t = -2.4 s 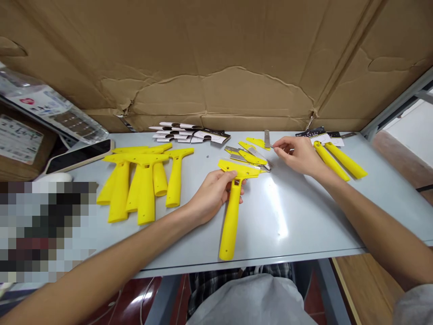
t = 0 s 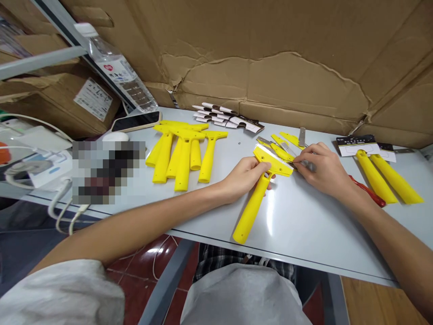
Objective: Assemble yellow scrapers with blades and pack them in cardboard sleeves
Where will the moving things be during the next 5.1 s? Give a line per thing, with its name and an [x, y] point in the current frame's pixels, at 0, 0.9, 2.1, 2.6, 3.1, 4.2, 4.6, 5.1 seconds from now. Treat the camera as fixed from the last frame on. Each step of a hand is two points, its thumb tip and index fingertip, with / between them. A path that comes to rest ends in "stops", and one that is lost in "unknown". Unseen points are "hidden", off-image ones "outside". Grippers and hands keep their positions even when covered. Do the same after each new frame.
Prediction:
yellow scraper handle: [257, 194] [249, 193] [250, 197] [249, 198] [250, 198] [250, 195] [242, 186] [239, 175]
steel scraper blade: [275, 154] [274, 158] [260, 152] [262, 152] [263, 152] [271, 158] [267, 147] [261, 134]
left hand: [271, 164]/[273, 173] [266, 166]/[273, 172] [267, 169]/[272, 175] [269, 170]/[273, 175] [268, 170]/[273, 176] [267, 170]/[274, 172] [261, 158]/[268, 163] [258, 146]/[259, 148]
right hand: [297, 163]/[292, 162] [298, 162]/[292, 162] [263, 158]/[262, 162] [277, 157]/[264, 161] [277, 159]/[262, 161] [291, 156]/[285, 151] [317, 159]/[309, 158] [308, 168]/[301, 166]

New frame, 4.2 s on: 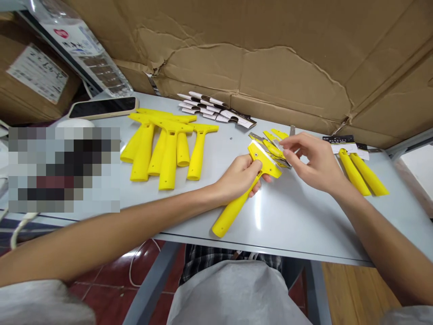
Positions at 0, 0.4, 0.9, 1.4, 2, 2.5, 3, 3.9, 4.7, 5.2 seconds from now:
yellow scraper handle: [244, 192] [236, 183] [234, 172] [237, 180] [241, 189] [243, 195] [240, 199] [256, 180] [240, 182] [247, 189]
steel scraper blade: [266, 154] [262, 144] [257, 130] [263, 141] [269, 154] [275, 166] [276, 169] [276, 162] [295, 179] [277, 155]
left hand: [261, 167]/[269, 169] [256, 155]/[263, 160] [254, 142]/[255, 145] [258, 152]/[263, 157] [263, 164]/[270, 169] [269, 172]/[274, 177] [269, 180]/[274, 183] [254, 179]/[266, 163] [264, 177]/[266, 169] [270, 183]/[260, 184]
right hand: [286, 153]/[279, 148] [307, 157]/[300, 156] [298, 165]/[291, 163] [303, 167]/[300, 166] [296, 164]/[294, 163] [280, 173]/[276, 180] [273, 187]/[274, 185] [273, 180]/[276, 180] [295, 156]/[287, 158] [295, 159]/[293, 156]

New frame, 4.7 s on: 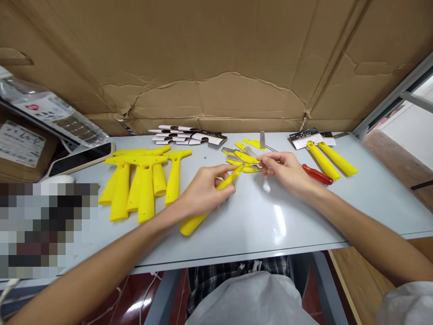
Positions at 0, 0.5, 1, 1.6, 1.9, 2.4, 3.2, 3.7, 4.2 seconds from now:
yellow scraper handle: [213, 197] [217, 202] [219, 198] [219, 198] [220, 200] [220, 202] [220, 203] [219, 203] [217, 196]
steel scraper blade: [266, 181] [244, 163] [241, 161] [241, 161] [240, 163] [239, 163] [238, 163] [238, 162] [230, 156]
left hand: [235, 186]/[238, 178] [237, 191]/[230, 194] [239, 186]/[230, 191] [240, 188]/[231, 192] [241, 189]/[231, 194] [240, 191]/[233, 194] [240, 190]/[235, 194] [239, 188]/[233, 192] [234, 177]/[226, 182]
right hand: [259, 160]/[255, 162] [257, 163]/[260, 160] [257, 167]/[259, 162] [256, 171]/[255, 168] [251, 179]/[251, 176] [247, 181]/[248, 177] [250, 179]/[249, 180] [246, 177]/[255, 171] [262, 165]/[259, 163]

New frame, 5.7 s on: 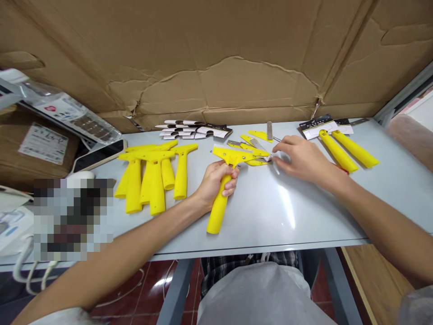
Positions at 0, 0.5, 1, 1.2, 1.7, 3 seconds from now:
steel scraper blade: [233, 148] [229, 147] [228, 145] [227, 145] [228, 146] [223, 145]
red-handled screwdriver: [313, 158] [310, 158] [306, 149] [305, 147] [288, 137] [297, 144]
left hand: [238, 171]/[231, 173] [233, 168]/[227, 169] [233, 167]/[227, 166] [233, 167]/[227, 166] [233, 167]/[226, 168] [230, 165]/[223, 165]
right hand: [275, 158]/[274, 153] [304, 163]/[305, 151] [304, 155]/[300, 147] [301, 156]/[298, 148] [291, 145]/[279, 137] [301, 149]/[301, 144]

